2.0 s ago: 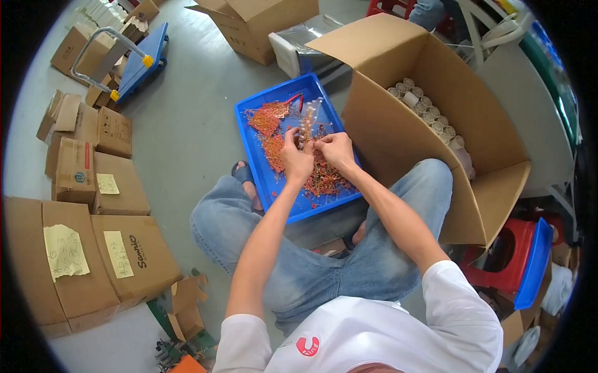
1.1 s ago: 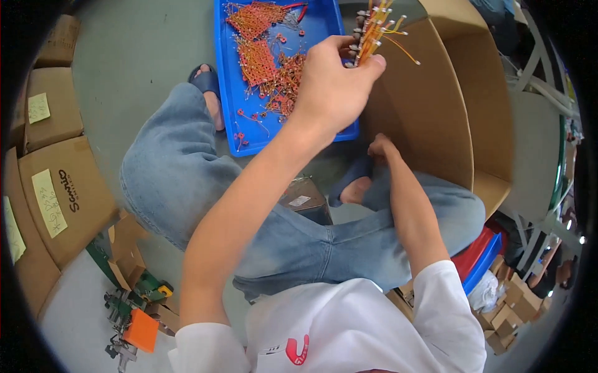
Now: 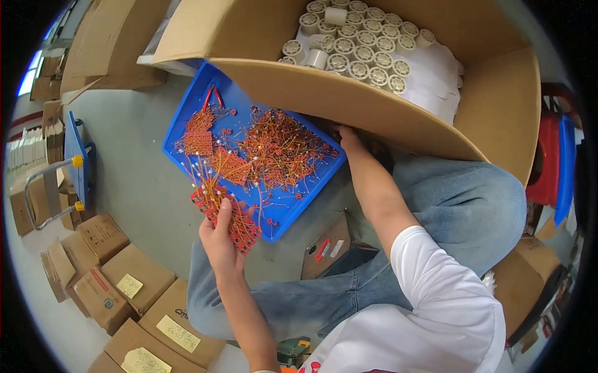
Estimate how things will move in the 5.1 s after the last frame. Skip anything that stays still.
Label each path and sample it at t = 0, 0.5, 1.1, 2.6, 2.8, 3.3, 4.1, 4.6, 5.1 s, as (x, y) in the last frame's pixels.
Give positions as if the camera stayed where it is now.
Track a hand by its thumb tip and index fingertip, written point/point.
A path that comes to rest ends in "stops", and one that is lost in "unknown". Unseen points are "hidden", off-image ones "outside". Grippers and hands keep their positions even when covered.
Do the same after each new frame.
red circuit board panel with orange wires: (225, 214) (233, 208) (247, 190) (237, 171) (238, 167) (239, 165) (249, 155) (250, 186) (241, 160)
left hand: (222, 200)/(228, 199) (223, 195)/(233, 184) (230, 203)/(233, 189) (241, 174)/(218, 169) (242, 171)/(217, 167) (246, 172)/(224, 162) (251, 159)/(234, 156) (261, 183)/(252, 168) (249, 170)/(239, 156)
right hand: (334, 121)/(333, 121) (385, 113)/(387, 116) (260, 142)/(256, 142) (254, 162)/(251, 157) (250, 158)/(246, 155) (252, 163)/(240, 157) (255, 151)/(251, 144) (242, 178)/(238, 173) (247, 146)/(242, 138)

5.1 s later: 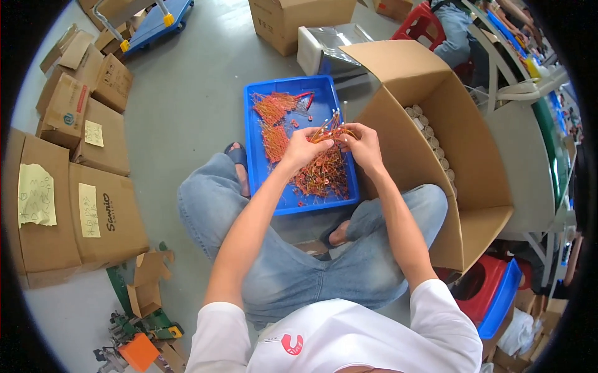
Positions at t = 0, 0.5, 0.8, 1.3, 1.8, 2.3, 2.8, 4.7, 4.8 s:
red circuit board panel with orange wires: (330, 136) (331, 140) (323, 136) (328, 137) (329, 138) (325, 139) stops
left hand: (333, 144)/(329, 134) (333, 144)/(327, 137) (325, 139)/(322, 136) (330, 143)/(328, 141) (329, 140)/(327, 138) (328, 141)/(321, 138) (309, 118)/(317, 118) (329, 140)/(323, 132) (330, 141)/(323, 133)
right hand: (343, 133)/(342, 128) (339, 137)/(340, 131) (339, 139)/(339, 130) (333, 141)/(328, 135) (334, 139)/(334, 133) (343, 139)/(345, 131) (330, 139)/(329, 133) (336, 137)/(334, 136) (336, 137)/(334, 138)

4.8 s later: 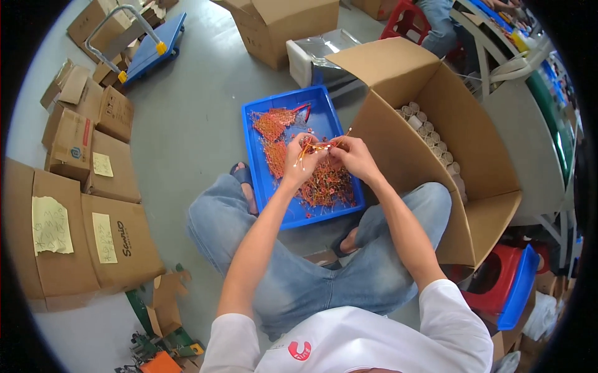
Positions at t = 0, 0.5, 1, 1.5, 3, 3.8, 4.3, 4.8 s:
left hand: (325, 151)/(317, 144) (323, 146)/(313, 142) (313, 144)/(304, 137) (323, 148)/(315, 142) (323, 156)/(321, 155) (322, 155)/(319, 150) (322, 156)/(316, 153) (304, 183)/(293, 179)
right hand: (331, 147)/(329, 147) (330, 146)/(331, 145) (332, 144)/(333, 134) (329, 149)/(329, 145) (331, 152)/(328, 147) (328, 154)/(326, 147) (332, 156)/(333, 152) (328, 178)/(330, 170)

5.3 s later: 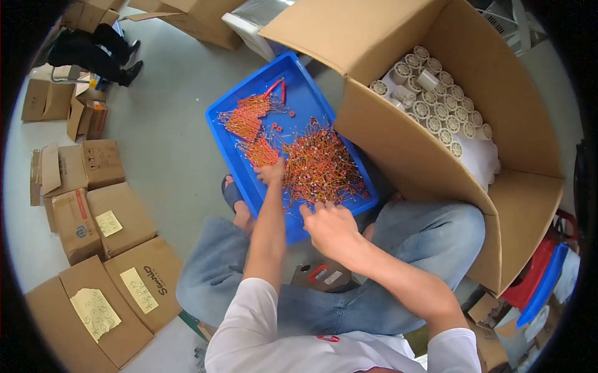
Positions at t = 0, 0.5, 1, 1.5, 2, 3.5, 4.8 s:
red circuit board panel with orange wires: (261, 153) (258, 170) (259, 271) (261, 300) (276, 261) (192, 255) (232, 275)
left hand: (282, 158)/(254, 171) (263, 159)/(237, 170) (292, 217)/(228, 179) (302, 209)/(300, 194) (297, 195)/(278, 179) (233, 189)/(221, 185) (282, 177)/(270, 177)
right hand: (315, 226)/(313, 213) (312, 214)/(313, 202) (285, 184)/(284, 164) (302, 199)/(296, 178) (341, 149)/(344, 136) (291, 212)/(287, 219) (303, 211)/(300, 206)

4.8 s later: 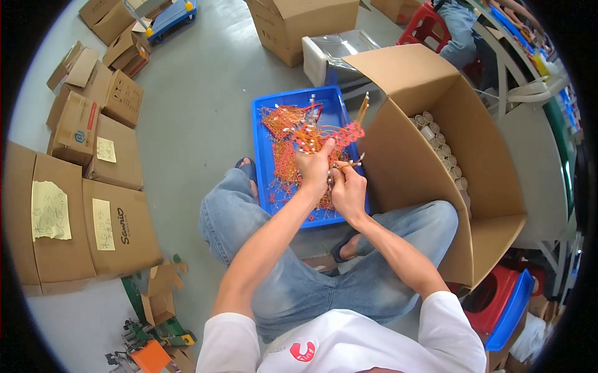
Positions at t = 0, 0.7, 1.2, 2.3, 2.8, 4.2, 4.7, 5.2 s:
red circuit board panel with orange wires: (325, 140) (281, 129) (282, 134) (307, 143) (314, 147) (327, 153) (301, 149) (308, 143)
left hand: (333, 140)/(325, 137) (288, 133)/(277, 124) (288, 134)/(272, 125) (308, 144)/(300, 132) (319, 148)/(309, 135) (334, 158)/(326, 145) (311, 143)/(306, 141) (322, 138)/(313, 131)
right hand: (335, 171)/(334, 168) (311, 170)/(311, 168) (328, 162)/(331, 157) (349, 133)/(335, 134) (340, 147)/(335, 147) (346, 150)/(344, 143) (316, 164)/(315, 173) (321, 172)/(314, 170)

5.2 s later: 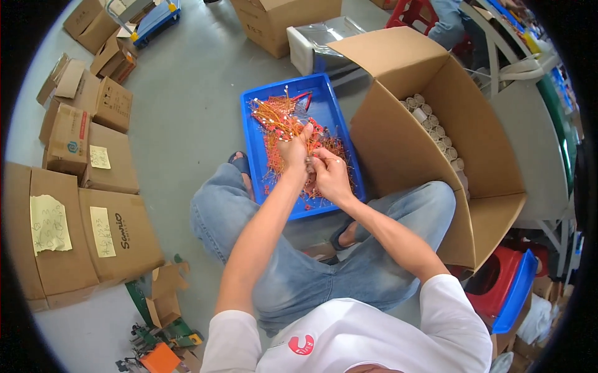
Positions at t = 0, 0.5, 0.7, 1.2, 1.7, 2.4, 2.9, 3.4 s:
red circuit board panel with orange wires: (297, 132) (281, 121) (275, 123) (300, 136) (306, 135) (307, 138) (301, 135) (292, 134)
left hand: (311, 126)/(302, 120) (294, 120)/(279, 115) (286, 122)/(272, 116) (312, 145)/(306, 134) (319, 144)/(310, 136) (320, 140)/(313, 135) (314, 143)/(304, 133) (308, 144)/(302, 134)
right hand: (312, 160)/(305, 159) (324, 157)/(311, 146) (324, 160)/(314, 143) (318, 143)/(313, 138) (328, 141)/(329, 136) (322, 143)/(325, 141) (334, 137)/(337, 136) (351, 124)/(354, 121)

